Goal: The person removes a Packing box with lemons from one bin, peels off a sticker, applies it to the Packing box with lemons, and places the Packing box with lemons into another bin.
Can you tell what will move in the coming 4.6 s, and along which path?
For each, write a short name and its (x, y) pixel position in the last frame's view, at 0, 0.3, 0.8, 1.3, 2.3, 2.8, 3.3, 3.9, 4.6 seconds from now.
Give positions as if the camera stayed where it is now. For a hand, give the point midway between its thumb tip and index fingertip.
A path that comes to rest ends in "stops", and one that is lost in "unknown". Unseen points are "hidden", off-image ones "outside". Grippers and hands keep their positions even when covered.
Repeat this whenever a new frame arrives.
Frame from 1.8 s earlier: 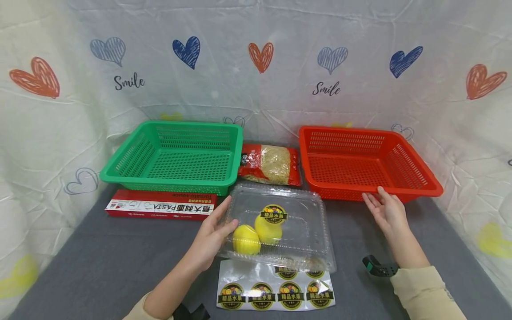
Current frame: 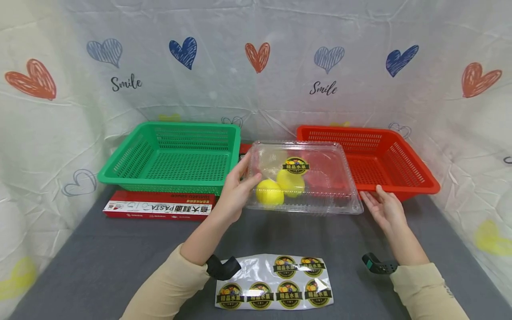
clear plastic box with lemons: (302, 178) (308, 175) (320, 165) (328, 161) (345, 153) (352, 152) (351, 156) (347, 163) (348, 160)
left hand: (256, 161) (263, 158) (276, 152) (285, 148) (305, 139) (317, 138) (325, 142) (322, 150) (325, 148)

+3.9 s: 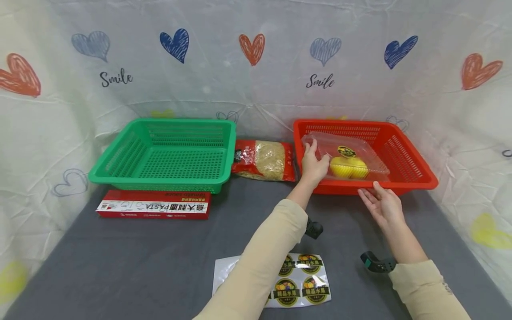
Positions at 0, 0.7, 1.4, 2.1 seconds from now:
left hand: (320, 146) (322, 144) (327, 156) (326, 158)

